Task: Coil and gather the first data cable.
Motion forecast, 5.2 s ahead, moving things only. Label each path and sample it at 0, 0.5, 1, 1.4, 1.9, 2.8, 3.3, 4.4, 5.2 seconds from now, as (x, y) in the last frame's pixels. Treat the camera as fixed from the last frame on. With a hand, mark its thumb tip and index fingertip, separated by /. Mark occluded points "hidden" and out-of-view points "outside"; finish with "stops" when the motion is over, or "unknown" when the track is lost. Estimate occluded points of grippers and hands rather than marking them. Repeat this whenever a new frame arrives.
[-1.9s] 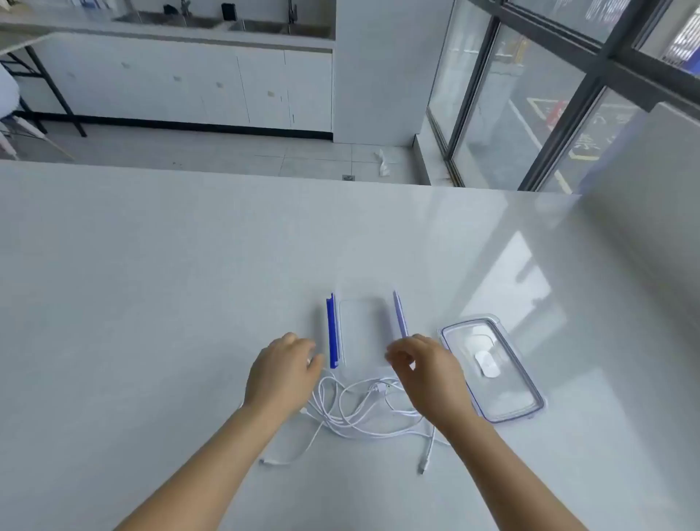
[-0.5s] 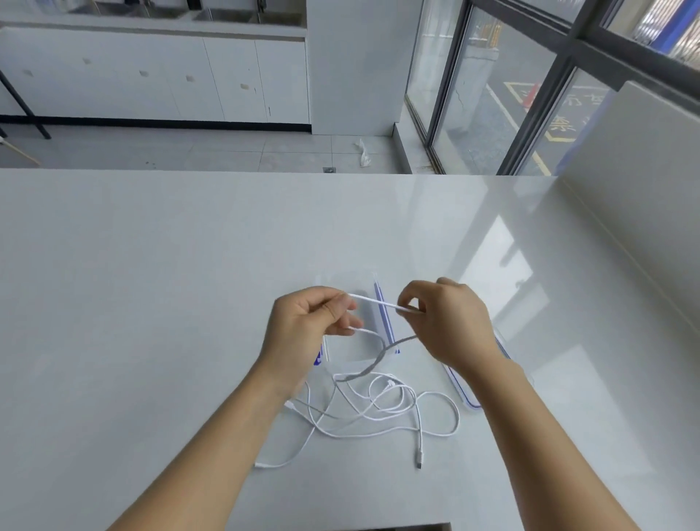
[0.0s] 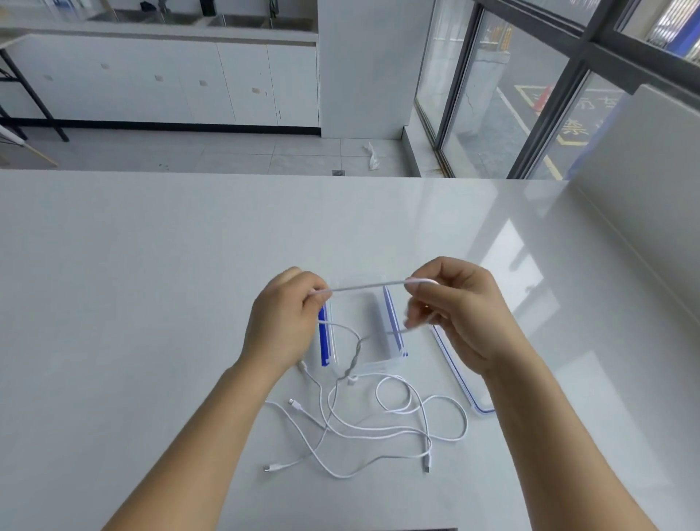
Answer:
white USB data cable: (366, 287) (366, 259) (400, 326) (361, 351) (348, 348) (335, 295) (327, 299) (324, 279) (344, 323)
left hand: (321, 289)/(325, 298) (278, 268)/(278, 277) (314, 371)/(298, 384) (356, 279)/(385, 305) (311, 247)/(345, 255) (328, 262)/(363, 272) (319, 250)/(368, 248) (270, 221)/(354, 250) (335, 255)/(384, 327)
right hand: (405, 288)/(416, 293) (465, 262)/(463, 269) (451, 281)/(448, 309) (393, 371)/(352, 364) (362, 363)/(348, 347) (334, 294)/(332, 295) (340, 337)/(353, 360) (356, 309)/(353, 333) (363, 256)/(380, 277)

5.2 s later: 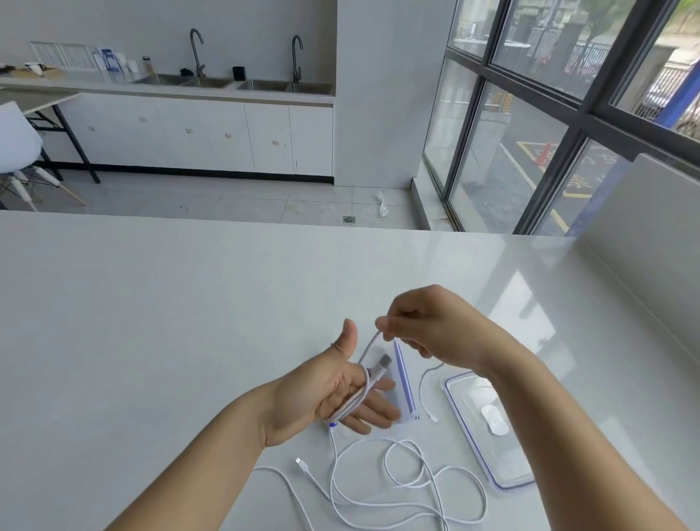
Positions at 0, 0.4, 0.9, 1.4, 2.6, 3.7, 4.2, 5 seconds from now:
white USB data cable: (359, 392) (347, 348) (348, 352) (368, 395) (362, 374) (387, 367) (388, 359) (400, 372)
left hand: (352, 321)/(397, 393) (298, 293)/(369, 315) (277, 283)/(375, 303) (343, 310)/(420, 389) (390, 349)/(389, 363) (398, 346)/(390, 352) (369, 349)/(381, 352) (382, 357)/(394, 359)
right hand: (377, 320)/(394, 341) (360, 363)/(351, 361) (357, 413)/(352, 422) (386, 333)/(402, 341) (389, 389)/(369, 381) (405, 362)/(409, 353) (436, 342)/(429, 329) (432, 377)/(427, 378)

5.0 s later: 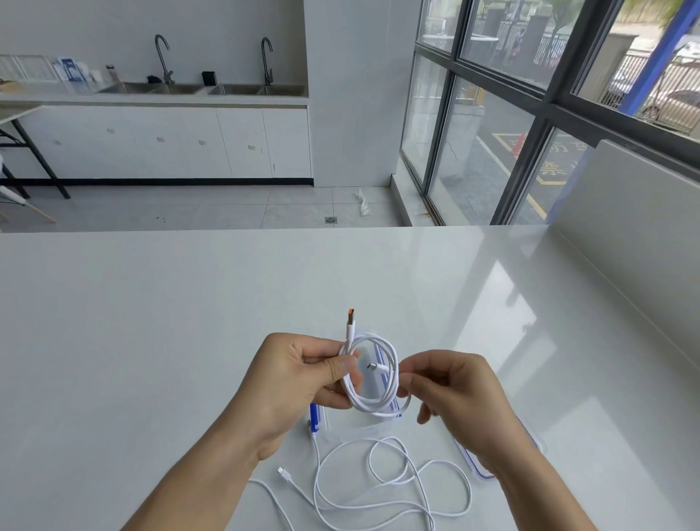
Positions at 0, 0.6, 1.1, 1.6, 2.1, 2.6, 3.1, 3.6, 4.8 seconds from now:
white USB data cable: (370, 374) (362, 383) (360, 368) (374, 374) (381, 389) (369, 391) (371, 393) (359, 392) (208, 412)
left hand: (350, 361)/(361, 363) (348, 368)/(356, 376) (341, 359)/(349, 363) (353, 364)/(367, 368) (363, 373)/(375, 379) (354, 373)/(363, 382) (353, 380)/(360, 392) (344, 380)/(351, 384) (181, 424)/(196, 416)
right hand: (403, 377)/(397, 379) (391, 407)/(371, 363) (426, 346)/(413, 343) (413, 355)/(408, 359) (388, 375)/(381, 378) (372, 380)/(377, 344) (384, 350)/(387, 352) (374, 371)/(363, 374) (217, 397)/(223, 408)

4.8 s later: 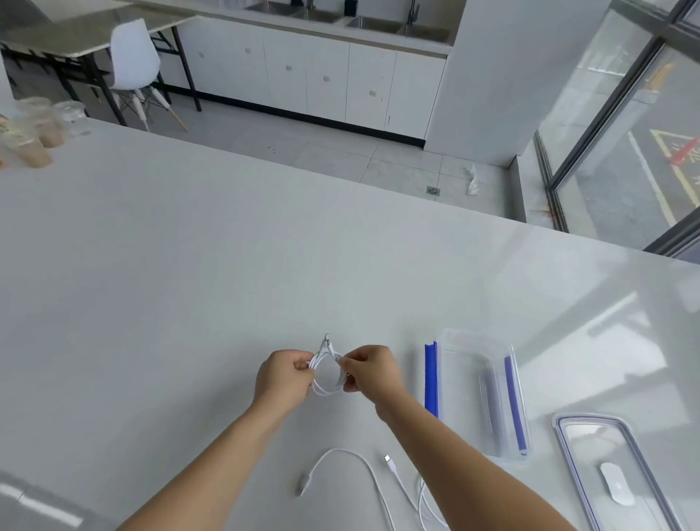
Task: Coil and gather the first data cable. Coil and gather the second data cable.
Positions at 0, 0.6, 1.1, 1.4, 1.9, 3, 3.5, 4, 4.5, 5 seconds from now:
white USB data cable: (421, 498) (421, 498) (421, 498) (421, 498) (421, 498) (416, 457) (461, 443) (447, 380) (423, 377) (445, 402)
left hand: (304, 376)/(318, 372) (296, 369)/(305, 371) (306, 387)/(313, 372) (359, 431)/(369, 414) (435, 476)/(411, 481) (448, 375)/(490, 394) (545, 453)/(545, 496) (513, 372)/(544, 382) (551, 368)/(627, 409) (548, 431)/(541, 463)
right hand: (339, 361)/(343, 374) (336, 364)/(339, 378) (358, 384)/(353, 382) (430, 432)/(421, 431) (473, 519)/(464, 517) (476, 513)/(463, 511) (553, 446)/(576, 465) (552, 440)/(555, 452) (512, 466)/(524, 492) (575, 395)/(586, 432)

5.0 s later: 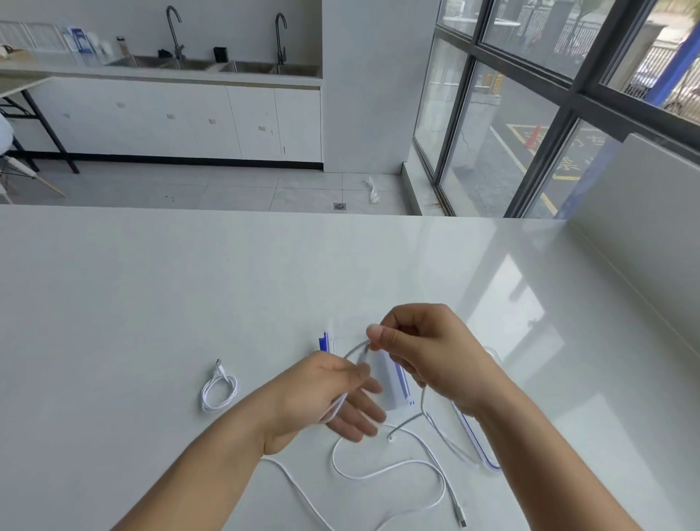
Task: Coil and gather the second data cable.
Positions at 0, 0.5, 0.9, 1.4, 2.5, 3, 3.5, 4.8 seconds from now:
white USB data cable: (350, 385) (338, 349) (329, 360) (348, 423) (332, 356) (316, 332) (343, 402) (353, 358)
left hand: (367, 365)/(376, 394) (290, 282)/(366, 306) (278, 278)/(376, 317) (377, 364)/(378, 439) (327, 327)/(346, 320) (306, 289)/(331, 278) (332, 315)/(394, 408) (368, 366)/(374, 358)
right hand: (368, 328)/(381, 353) (366, 380)/(365, 386) (358, 412)/(373, 430) (368, 363)/(382, 374) (356, 376)/(360, 365) (337, 414)/(328, 425) (377, 330)/(397, 352) (383, 377)/(379, 360)

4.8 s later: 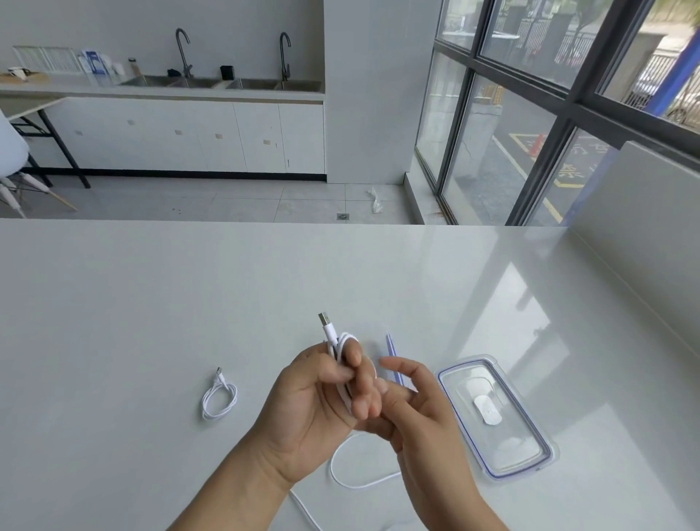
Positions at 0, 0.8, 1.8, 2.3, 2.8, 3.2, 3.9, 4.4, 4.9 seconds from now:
white USB data cable: (346, 361) (365, 386) (371, 376) (380, 380) (379, 381) (378, 388) (385, 365) (402, 385) (401, 378)
left hand: (360, 368)/(365, 360) (385, 397)/(403, 403) (365, 371)/(369, 360) (357, 370)/(368, 372) (363, 364)/(370, 370) (360, 371)/(367, 378) (363, 361)/(372, 362) (380, 371)/(392, 371) (379, 366)/(392, 363)
right hand: (376, 381)/(373, 365) (384, 381)/(381, 368) (384, 370)/(388, 359) (414, 362)/(405, 371) (402, 395)/(390, 395) (394, 393)/(386, 350) (454, 344)/(440, 341) (417, 377)/(408, 376) (420, 365)/(408, 368)

